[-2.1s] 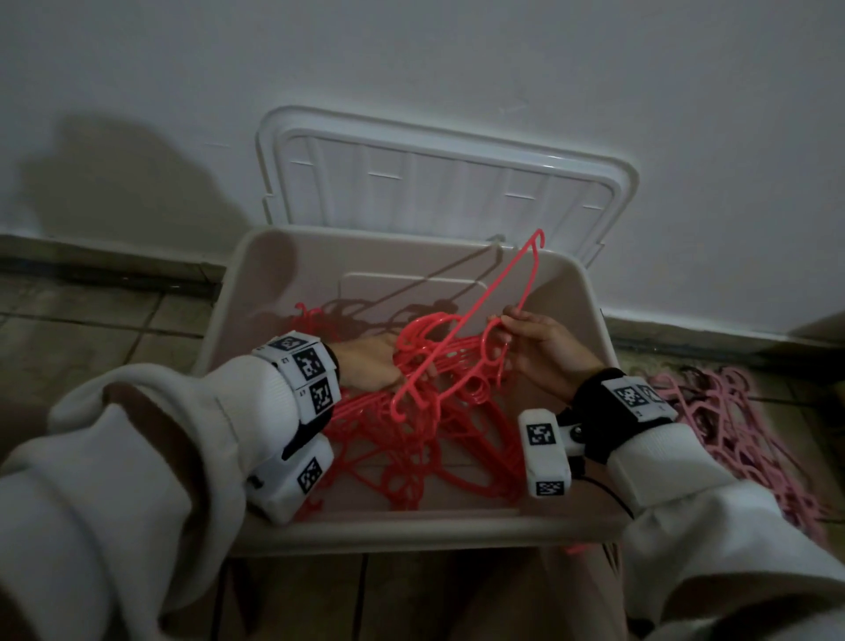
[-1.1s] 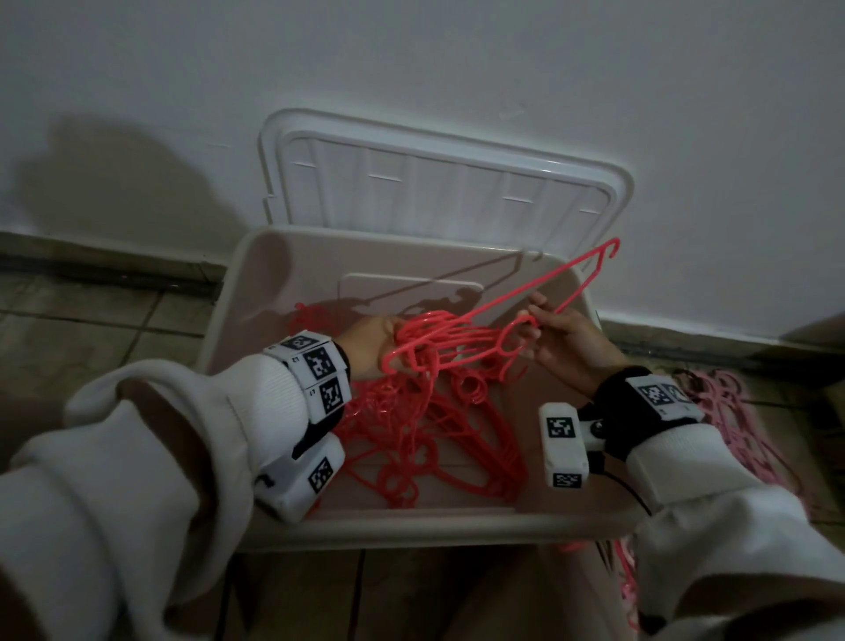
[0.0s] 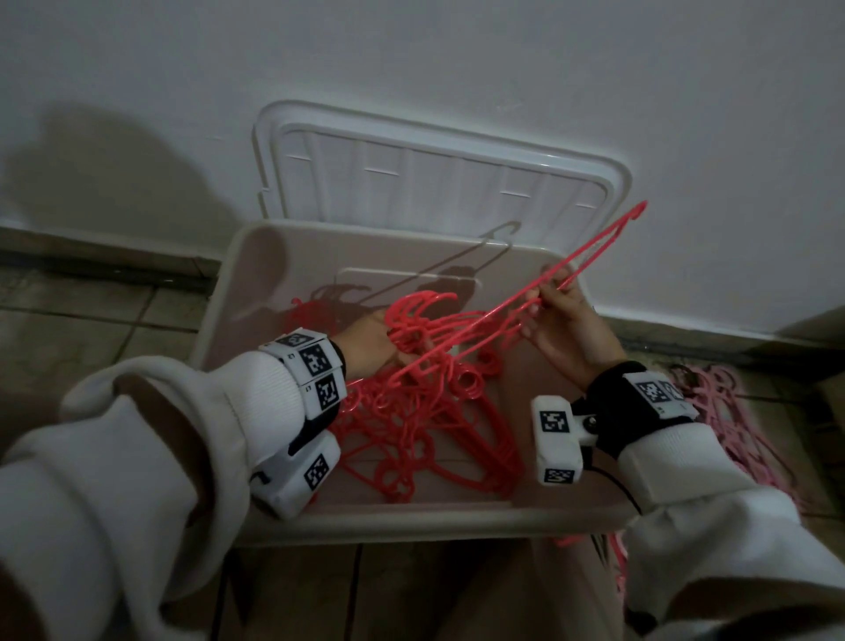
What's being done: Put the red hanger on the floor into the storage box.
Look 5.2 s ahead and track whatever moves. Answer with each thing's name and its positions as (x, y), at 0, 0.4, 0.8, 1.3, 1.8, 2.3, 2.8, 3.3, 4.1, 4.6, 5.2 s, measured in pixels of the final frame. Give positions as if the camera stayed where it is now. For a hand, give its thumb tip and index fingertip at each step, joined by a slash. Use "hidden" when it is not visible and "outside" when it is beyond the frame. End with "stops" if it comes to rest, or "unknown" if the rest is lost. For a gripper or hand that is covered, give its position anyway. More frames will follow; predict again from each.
bunch of red hangers: (416, 344) (411, 331) (405, 340) (415, 344) (420, 325) (424, 317) (421, 315) (426, 315) (424, 318) (414, 314) (362, 313)
red plastic hanger: (518, 304) (537, 312) (514, 330) (513, 313) (538, 307) (545, 311) (531, 355) (564, 355) (560, 345) (555, 355) (489, 297)
left hand: (419, 365)/(432, 344) (433, 344)/(422, 322) (431, 345)/(430, 339) (439, 360)/(446, 351) (442, 336)/(435, 346) (462, 332)/(458, 327) (451, 329)/(448, 318) (452, 347)/(454, 336) (465, 346)/(460, 335) (443, 337)/(442, 333) (381, 289)/(370, 296)
right hand: (536, 282)/(544, 282) (548, 304)/(543, 295) (535, 311)/(531, 301) (534, 303)/(536, 294) (546, 305)/(565, 302) (562, 310)/(571, 292) (521, 298)/(513, 292) (583, 276)/(532, 284) (581, 266)/(540, 288) (559, 269)/(516, 291) (486, 274)/(488, 288)

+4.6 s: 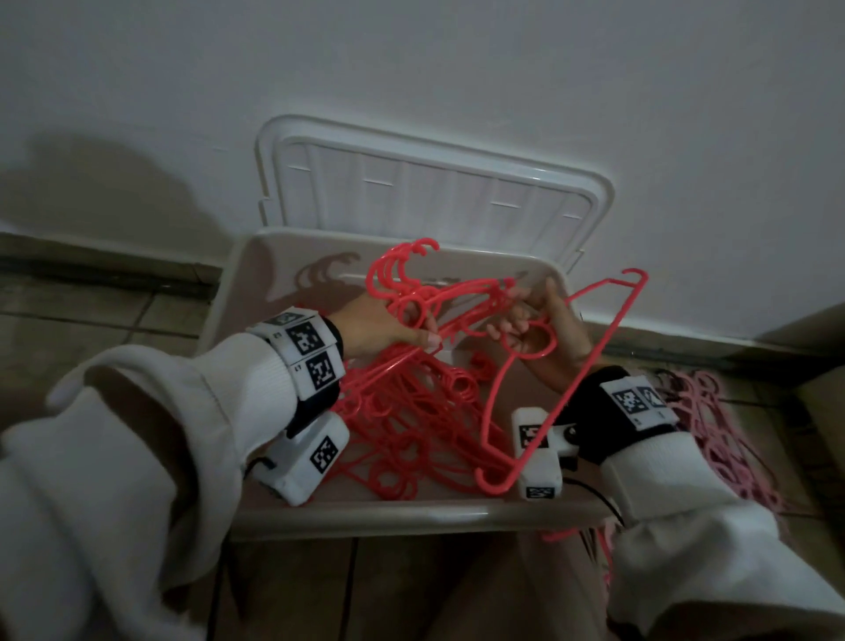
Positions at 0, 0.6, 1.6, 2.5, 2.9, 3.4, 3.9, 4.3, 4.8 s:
bunch of red hangers: (409, 317) (359, 317) (357, 329) (342, 324) (338, 328) (343, 324) (322, 318) stops
red plastic hanger: (544, 357) (481, 301) (485, 369) (416, 344) (384, 332) (367, 322) hidden hidden hidden
left hand: (438, 340)/(436, 335) (378, 294)/(367, 300) (359, 318)/(361, 320) (355, 320)/(365, 331) (352, 322)/(370, 324) (342, 318)/(363, 315) (330, 308)/(329, 305) (326, 304)/(325, 316) (328, 303)/(327, 315)
right hand: (547, 275)/(506, 296) (478, 279)/(480, 293) (475, 372)/(461, 327) (442, 321)/(435, 317) (393, 310)/(382, 307) (381, 299)/(377, 296) (394, 307)/(395, 304) (392, 372)/(393, 363) (385, 376)/(385, 369)

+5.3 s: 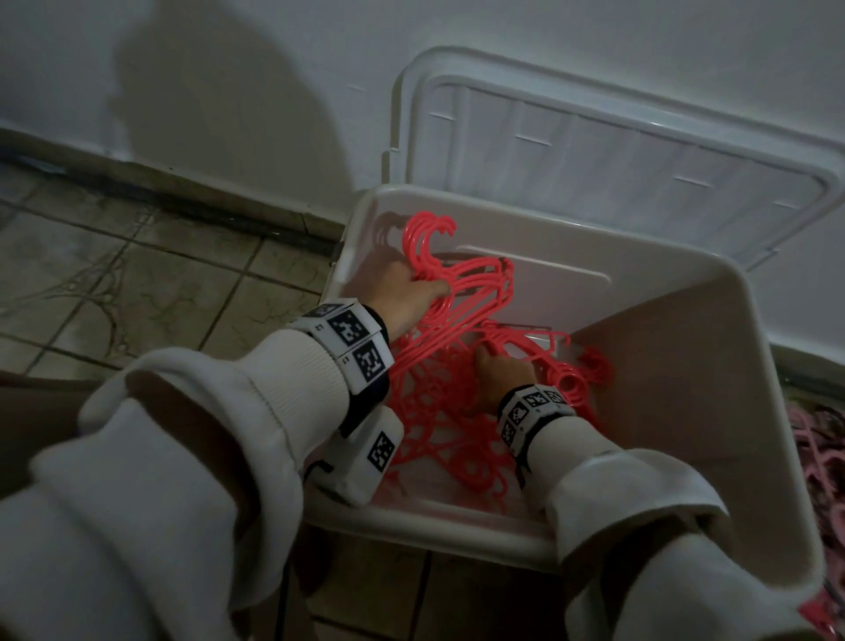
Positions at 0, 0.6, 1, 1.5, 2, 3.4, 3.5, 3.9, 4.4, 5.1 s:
bunch of red hangers: (438, 304) (446, 291) (445, 294) (446, 295) (458, 306) (479, 308) (480, 300) (470, 300) stops
red plastic hanger: hidden (504, 355) (515, 349) (549, 342) (617, 323) (502, 314) hidden hidden hidden hidden
left hand: (450, 284)/(450, 298) (464, 270)/(457, 280) (452, 273)/(458, 278) (461, 270)/(458, 278) (475, 273)/(470, 273) (492, 312)/(499, 310) (488, 301)/(486, 301) (480, 300)/(484, 292) (482, 302)/(486, 292) (480, 303)/(479, 299)
right hand: (467, 398)/(481, 353) (477, 348)/(496, 351) (488, 356)/(518, 351) (531, 335)/(554, 321) (588, 319)/(610, 295) (569, 266)/(571, 269) (581, 290)/(582, 288) (526, 389)/(524, 368) (526, 403)/(515, 394) (524, 374)/(519, 358)

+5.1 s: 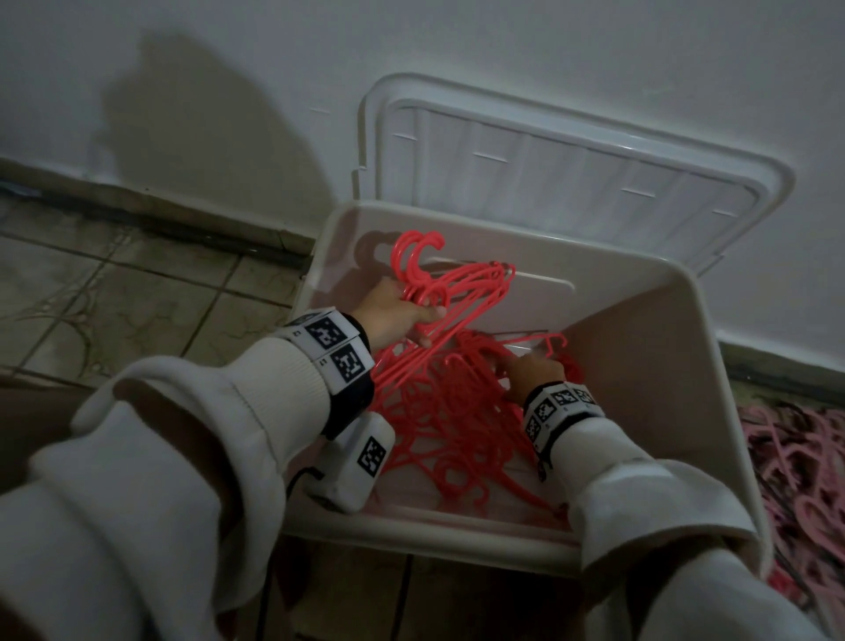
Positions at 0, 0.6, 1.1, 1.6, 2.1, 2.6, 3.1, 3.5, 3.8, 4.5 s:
bunch of red hangers: (433, 311) (431, 312) (438, 298) (435, 298) (437, 305) (445, 328) (432, 334) (426, 317) (429, 321) (426, 310)
red plastic hanger: (515, 349) (545, 349) (543, 367) (558, 331) (574, 364) (475, 332) (471, 349) (497, 348) (447, 330) hidden
left hand: (446, 311)/(445, 308) (443, 313)/(446, 303) (448, 301)/(441, 304) (446, 298)/(438, 304) (451, 310)/(451, 309) (469, 328)/(481, 322) (488, 316)/(491, 304) (483, 312)/(482, 297) (467, 314)/(459, 308) (445, 299)/(441, 299)
right hand: (497, 380)/(492, 365) (537, 366)/(533, 364) (532, 389)/(514, 384) (550, 343)/(553, 341) (590, 382)/(580, 382) (489, 302)/(493, 314) (485, 318)/(481, 315) (515, 316)/(518, 314) (464, 309)/(462, 294) (482, 389)/(481, 376)

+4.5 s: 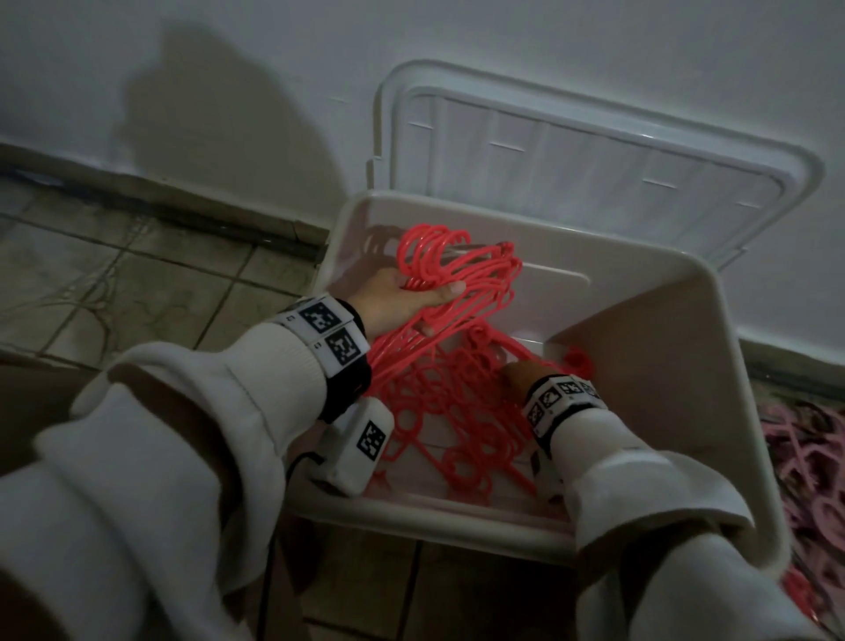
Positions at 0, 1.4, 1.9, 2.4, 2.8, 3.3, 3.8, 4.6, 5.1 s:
bunch of red hangers: (440, 300) (458, 302) (436, 297) (428, 301) (431, 305) (441, 296) (476, 307) (491, 319) (505, 324)
red plastic hanger: hidden hidden hidden (490, 357) (508, 367) (563, 376) (659, 343) (507, 334) hidden
left hand: (459, 290)/(454, 290) (476, 312)/(472, 311) (454, 290)/(451, 293) (448, 294)/(442, 298) (453, 297)/(446, 299) (463, 288)/(456, 293) (501, 302)/(502, 293) (521, 342)/(520, 330) (523, 356)/(529, 344)
right hand: (493, 382)/(492, 369) (491, 320)/(487, 324) (481, 366)/(485, 363) (509, 359)/(506, 359) (533, 361)/(525, 355) (594, 360)/(590, 360) (684, 344)/(678, 371) (487, 351)/(495, 354) (532, 367)/(510, 349)

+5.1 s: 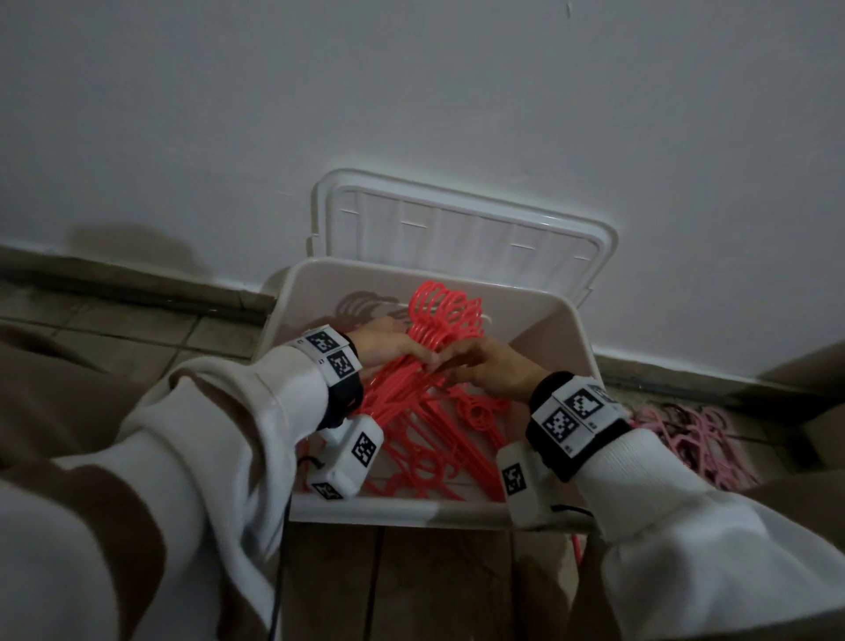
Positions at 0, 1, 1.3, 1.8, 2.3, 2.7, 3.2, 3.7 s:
bunch of red hangers: (422, 346) (403, 334) (403, 326) (399, 313) (395, 321) (395, 320) (405, 309) (391, 303)
red plastic hanger: hidden hidden hidden hidden (407, 417) (410, 412) (436, 388) (423, 374)
left hand: (438, 368)/(440, 357) (414, 359)/(410, 349) (414, 349)/(411, 345) (403, 339)/(400, 340) (398, 350)/(395, 344) (400, 346)/(400, 341) (409, 333)/(406, 332) (389, 328)/(394, 319)
right hand: (446, 378)/(430, 367) (436, 340)/(440, 332) (446, 399)/(435, 380) (405, 454)/(405, 436) (408, 436)/(407, 428) (408, 437)/(405, 430) (423, 409)/(423, 399) (430, 414)/(410, 361)

